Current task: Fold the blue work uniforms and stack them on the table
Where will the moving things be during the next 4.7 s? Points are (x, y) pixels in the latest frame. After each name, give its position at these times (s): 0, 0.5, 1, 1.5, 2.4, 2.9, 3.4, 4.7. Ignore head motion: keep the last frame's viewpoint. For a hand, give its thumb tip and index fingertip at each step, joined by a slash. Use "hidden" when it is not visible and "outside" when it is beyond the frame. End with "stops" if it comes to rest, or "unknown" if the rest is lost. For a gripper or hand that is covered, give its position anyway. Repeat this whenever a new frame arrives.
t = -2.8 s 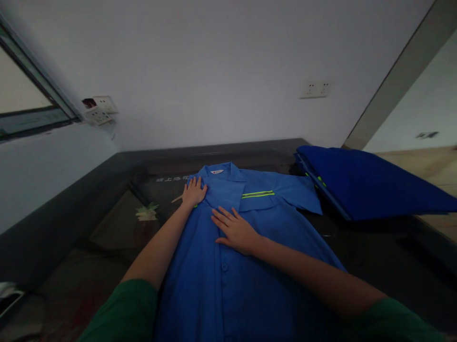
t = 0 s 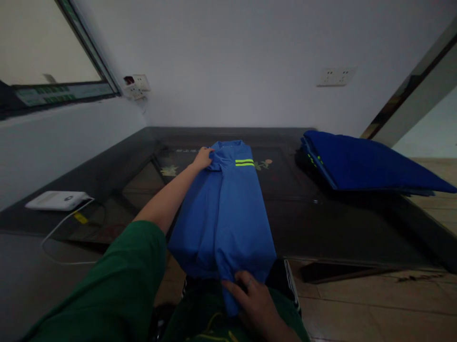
light blue work shirt with neon stripes: (225, 211) (224, 207) (225, 203) (225, 200) (226, 202) (225, 198) (227, 199) (225, 202)
left hand: (211, 161)/(216, 152) (216, 171)/(223, 164) (213, 171)/(218, 169) (215, 175)/(223, 171) (217, 181)/(224, 178) (215, 164)/(219, 165) (209, 158)/(208, 158) (223, 180)/(224, 167)
right hand: (236, 299)/(221, 281) (242, 275)/(224, 277) (226, 172)/(223, 173) (230, 169)/(226, 170) (225, 172)/(225, 173) (230, 158)/(228, 157) (243, 148)/(244, 149) (224, 172)/(227, 173)

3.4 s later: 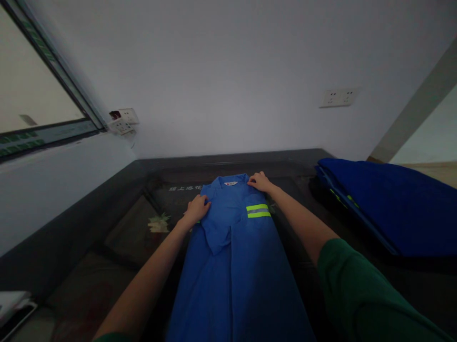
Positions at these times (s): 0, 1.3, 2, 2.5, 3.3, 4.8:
light blue work shirt with neon stripes: (236, 256) (236, 269) (236, 262) stops
left hand: (209, 202)/(208, 201) (230, 240)/(230, 218) (231, 232)/(228, 216) (235, 236)/(232, 217) (235, 235)/(233, 218) (215, 193)/(207, 186)
right hand: (248, 184)/(249, 184) (231, 227)/(233, 226) (232, 218)/(227, 202) (250, 194)/(256, 186) (249, 190)/(254, 183) (249, 191)/(254, 183)

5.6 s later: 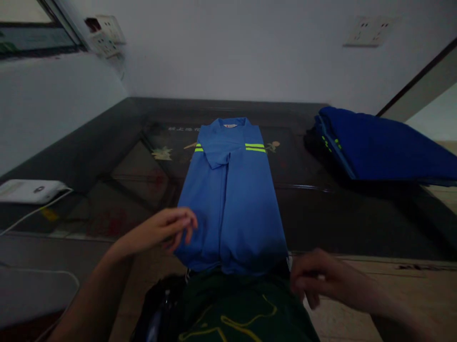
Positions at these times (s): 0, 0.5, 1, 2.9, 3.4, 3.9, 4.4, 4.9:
light blue work shirt with neon stripes: (231, 190) (229, 192) (231, 202) (260, 193) (241, 187) (239, 186) (239, 189) (239, 191)
left hand: (193, 226)/(195, 232) (201, 265)/(195, 249) (188, 284)/(187, 272) (194, 109)/(193, 101) (206, 146)/(206, 149) (204, 146)/(200, 142) (200, 142)/(196, 136) (217, 150)/(211, 143)
right hand: (289, 278)/(293, 290) (260, 270)/(260, 251) (275, 285)/(270, 263) (375, 88)/(355, 75) (261, 145)/(258, 144) unknown

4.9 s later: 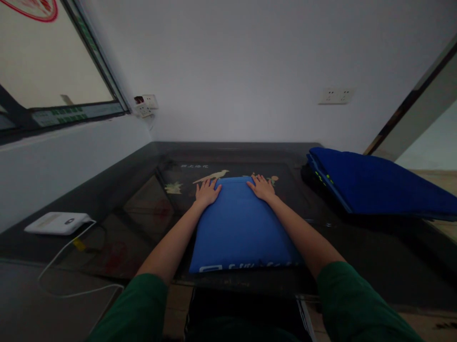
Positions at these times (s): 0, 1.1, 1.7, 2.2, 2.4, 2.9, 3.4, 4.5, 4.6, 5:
left hand: (221, 185)/(216, 179) (244, 235)/(247, 217) (249, 264)/(249, 230) (231, 268)/(238, 237) (229, 260)/(236, 237) (197, 196)/(198, 192) (212, 181)/(207, 186) (207, 182)/(206, 185) (206, 181)/(204, 183) (205, 185)/(203, 187)
right hand: (247, 182)/(253, 176) (250, 230)/(246, 212) (249, 260)/(244, 229) (269, 249)/(264, 226) (272, 248)/(266, 226) (288, 221)/(281, 207) (260, 176)/(259, 174) (257, 182)/(256, 179) (256, 184)/(255, 181) (265, 184)/(263, 178)

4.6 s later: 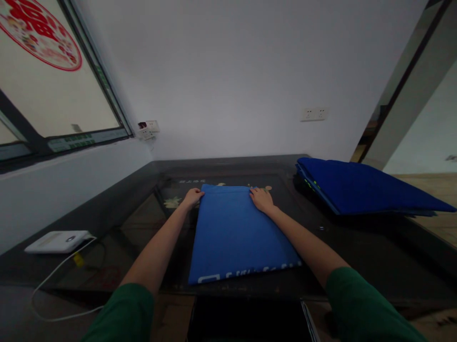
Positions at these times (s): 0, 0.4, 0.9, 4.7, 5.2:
light blue work shirt with neon stripes: (237, 232) (237, 232) (238, 230) (360, 184) (360, 184)
left hand: (203, 193)/(202, 195) (203, 196)/(201, 199) (208, 197)/(206, 199) (339, 221)/(349, 209) (239, 208)/(243, 210)
right hand: (251, 193)/(249, 190) (258, 192)/(257, 186) (269, 207)/(270, 199) (344, 156)/(347, 151) (249, 207)/(243, 202)

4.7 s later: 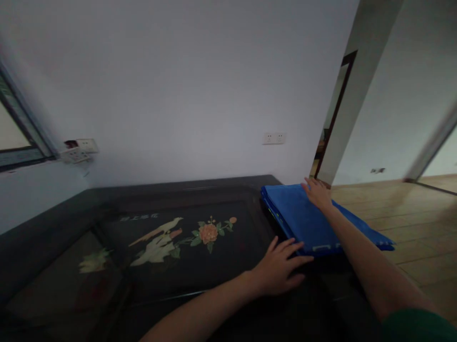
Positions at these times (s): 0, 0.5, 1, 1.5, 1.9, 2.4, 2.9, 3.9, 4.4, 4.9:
left hand: (303, 281)/(312, 261) (186, 269)/(193, 271) (190, 279)/(191, 278) (192, 280)/(193, 283) stops
right hand: (302, 186)/(303, 180) (201, 263)/(194, 257) (200, 280)/(194, 276) (199, 287)/(195, 284) stops

